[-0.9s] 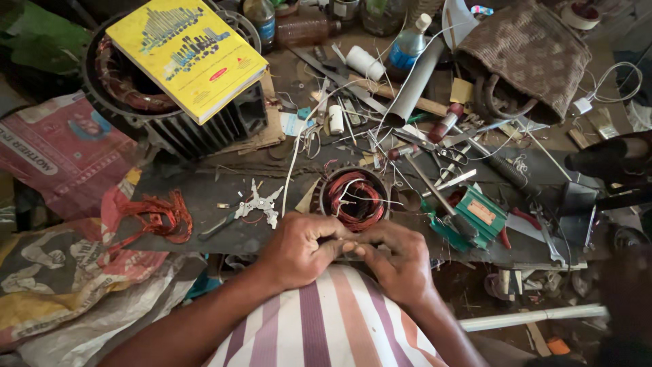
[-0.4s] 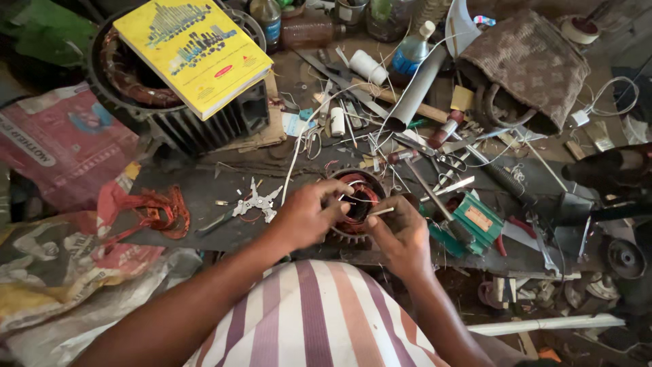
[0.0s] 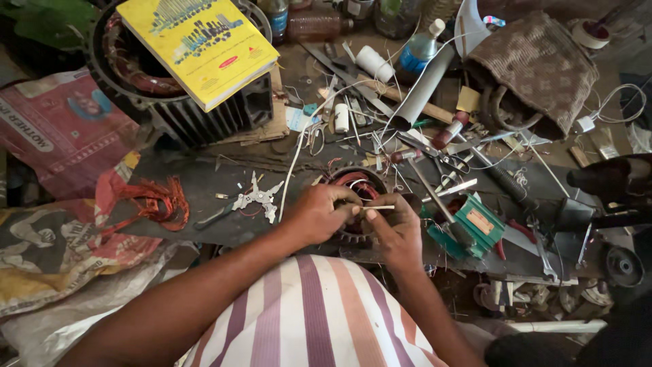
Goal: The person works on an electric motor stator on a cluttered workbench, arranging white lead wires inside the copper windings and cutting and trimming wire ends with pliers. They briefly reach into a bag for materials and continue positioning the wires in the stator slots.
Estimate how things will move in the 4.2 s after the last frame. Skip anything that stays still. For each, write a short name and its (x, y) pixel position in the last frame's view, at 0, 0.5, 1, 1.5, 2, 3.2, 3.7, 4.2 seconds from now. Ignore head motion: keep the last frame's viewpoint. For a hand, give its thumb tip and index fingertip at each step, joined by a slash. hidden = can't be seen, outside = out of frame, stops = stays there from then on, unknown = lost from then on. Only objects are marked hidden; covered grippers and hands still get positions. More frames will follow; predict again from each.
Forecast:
short white insulation sleeve: (379, 208) (380, 210) (379, 214) (377, 211) (363, 210) (368, 218) (365, 214) (363, 211)
left hand: (355, 210)/(358, 205) (357, 212)/(360, 205) (357, 212)/(361, 206) (354, 212)/(360, 205) (350, 214)/(358, 211) (350, 218)/(357, 215) (346, 223)/(349, 221) (350, 212)/(355, 206)
right hand: (369, 212)/(372, 207) (372, 214)/(373, 208) (371, 213)/(374, 211) (375, 216)/(377, 207) (369, 210)/(377, 215) (373, 230)/(378, 213) (365, 229)/(366, 224) (375, 225)/(374, 207)

